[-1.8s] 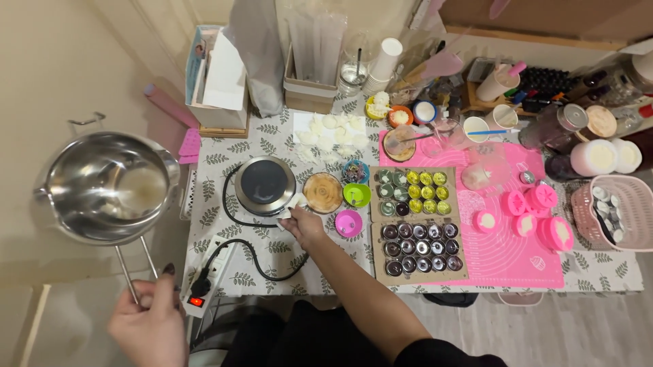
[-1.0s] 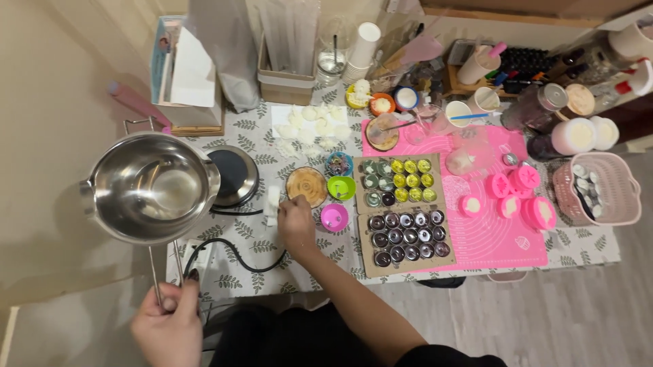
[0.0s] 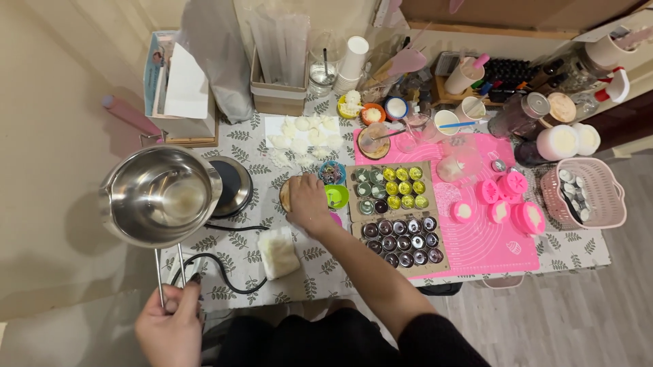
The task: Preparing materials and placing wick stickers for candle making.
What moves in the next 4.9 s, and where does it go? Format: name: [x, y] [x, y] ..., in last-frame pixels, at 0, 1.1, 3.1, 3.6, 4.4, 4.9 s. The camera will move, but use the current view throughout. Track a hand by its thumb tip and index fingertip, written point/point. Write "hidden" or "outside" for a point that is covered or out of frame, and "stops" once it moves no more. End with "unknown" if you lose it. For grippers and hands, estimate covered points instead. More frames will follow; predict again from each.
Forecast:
steel melting pot with wire handle: [159, 197] [269, 194] [308, 205] stops
white paper tissue: [279, 253] [278, 255] [486, 296] [525, 291] [512, 276] [529, 286]
left hand: [194, 283]/[188, 304] [267, 271]/[258, 286] [521, 288]/[514, 220] unknown
right hand: [293, 214]/[296, 184] [291, 283]/[284, 264] [513, 297]/[501, 286] [555, 289]/[542, 280] [532, 262]/[519, 257] [544, 279]/[529, 271]

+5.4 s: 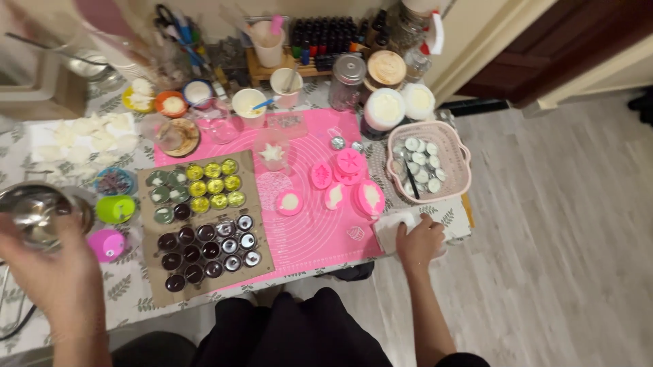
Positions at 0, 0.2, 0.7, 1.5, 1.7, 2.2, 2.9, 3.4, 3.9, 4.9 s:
thin blue stick tool: [264, 103] [264, 103] [264, 103] [264, 103] [264, 103] [264, 103] [264, 100] [267, 90] [308, 106] [296, 84]
paper cup of pale wax pieces: [249, 104] [249, 104] [249, 104] [249, 104] [249, 104] [249, 104] [249, 104] [249, 104] [249, 104] [95, 139]
left hand: [68, 220]/outside [58, 241]/[66, 237] [107, 246]/[101, 231] [71, 224]/[83, 211] [73, 228]/[76, 212] [105, 243]/[96, 229] [142, 232]/[110, 220] [125, 247]/[92, 240] [251, 112]/[218, 80] [131, 149]/[61, 125]
right hand: [401, 225]/[423, 215] [334, 221]/[343, 207] [260, 232]/[264, 218] [243, 194]/[245, 187] [253, 190]/[254, 184] [268, 152]/[268, 145] [274, 104]/[285, 95] [279, 88]/[278, 85] [330, 111]/[326, 111] [287, 74]/[292, 58]

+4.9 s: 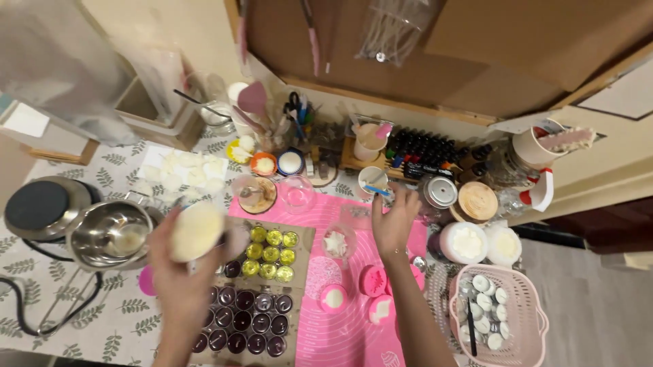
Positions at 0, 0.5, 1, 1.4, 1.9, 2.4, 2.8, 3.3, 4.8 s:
paper cup of pale wax pieces: [197, 231] outside outside [84, 306] [137, 298] [178, 290] [194, 291] [236, 298] [209, 334]
black tweezers: [470, 328] [470, 328] [470, 328] [470, 328] [470, 328] [470, 328] [470, 328] [470, 328] [212, 349]
left hand: [221, 246]/[178, 211] [66, 366]/outside outside [121, 321]/[50, 280] [167, 314]/[106, 263] [205, 305]/[144, 261] [217, 308]/[160, 262] [252, 320]/[214, 265] [227, 355]/[183, 299]
right hand: [377, 197]/[387, 185] [265, 181]/[269, 177] [239, 317]/[231, 309] [268, 310]/[266, 300] [272, 252]/[265, 265] [287, 273]/[279, 281] [291, 282]/[282, 279] [306, 307]/[296, 320] outside/[226, 347]

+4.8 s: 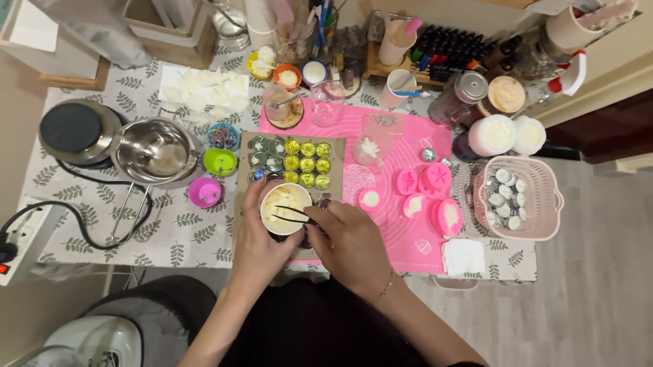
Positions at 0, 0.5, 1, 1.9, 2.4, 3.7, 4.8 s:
paper cup of pale wax pieces: [286, 209] [268, 218] [258, 219] [250, 215] [207, 214] [182, 225] [183, 233]
black tweezers: [295, 215] [272, 221] [270, 222] [291, 211] [322, 213] [283, 206] [264, 208]
left hand: [300, 228]/[258, 180] [288, 237]/[242, 189] [278, 235]/[230, 190] [270, 232]/[223, 188] [232, 228]/[169, 193] [208, 236]/[139, 208] [210, 244]/[141, 215]
right hand: [309, 231]/[308, 211] [285, 229]/[289, 218] [284, 233]/[285, 218] [304, 220]/[304, 208] [327, 216]/[326, 213] [282, 208]/[284, 204] [266, 211]/[268, 202]

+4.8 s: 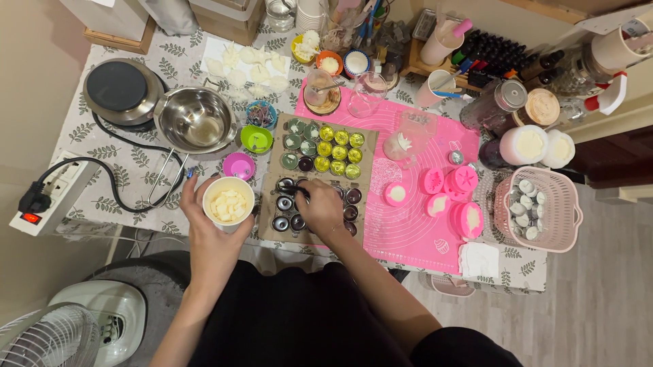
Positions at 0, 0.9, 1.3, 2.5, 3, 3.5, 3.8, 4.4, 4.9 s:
paper cup of pale wax pieces: [229, 201] [271, 205] [267, 202] [255, 206] [273, 209] [284, 207] [289, 206] [295, 207] [282, 201]
black tweezers: [297, 190] [280, 204] [313, 189] [314, 186] [288, 207] [296, 210] [300, 207] [304, 207] [315, 205]
left hand: [250, 216]/[193, 177] [285, 222]/[247, 177] [283, 220]/[245, 177] [272, 221]/[227, 178] [283, 226]/[249, 181] [291, 226]/[271, 182] [293, 225]/[276, 181] [297, 225]/[289, 183] [290, 222]/[271, 177]
right hand: [299, 193]/[301, 185] [292, 216]/[292, 202] [320, 199]/[322, 189] [322, 191]/[324, 187] [301, 212]/[303, 205] [303, 216]/[310, 209] [311, 214]/[313, 208] [314, 217]/[316, 208] [330, 213]/[331, 203]

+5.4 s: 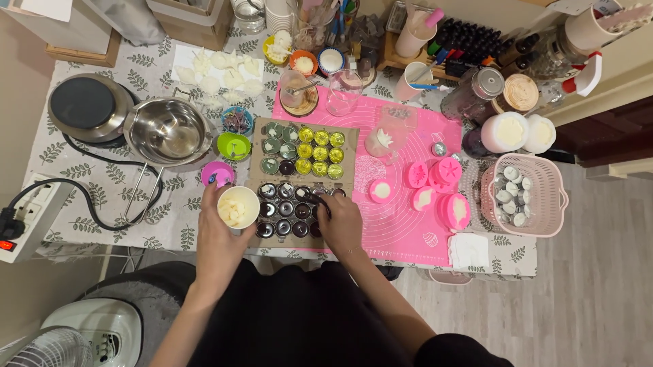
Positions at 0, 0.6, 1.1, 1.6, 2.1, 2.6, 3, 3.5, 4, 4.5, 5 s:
paper cup of pale wax pieces: [238, 207] [250, 206] [275, 210] [285, 213] [291, 214] [269, 211] [264, 212] [269, 209] [270, 212] [284, 213] [291, 213]
black tweezers: [314, 198] [313, 192] [283, 206] [292, 210] [302, 215] [345, 201] [331, 198] [329, 203] [329, 199] [300, 207] [302, 208]
left hand: [254, 224]/[212, 183] [263, 223]/[222, 180] [282, 228]/[261, 185] [289, 231]/[275, 186] [295, 232]/[281, 187] [279, 229]/[254, 185] [275, 231]/[243, 185] [280, 230]/[248, 182] [279, 232]/[248, 185] [291, 232]/[266, 185] [297, 232]/[277, 187]
right hand: [321, 206]/[322, 198] [320, 204]/[322, 194] [293, 215]/[293, 205] [304, 221]/[303, 209] [314, 222]/[313, 213] [348, 205]/[348, 199] [339, 204]/[339, 199] [336, 208]/[337, 202] [335, 204]/[337, 197] [314, 219]/[315, 205] [315, 217]/[315, 206]

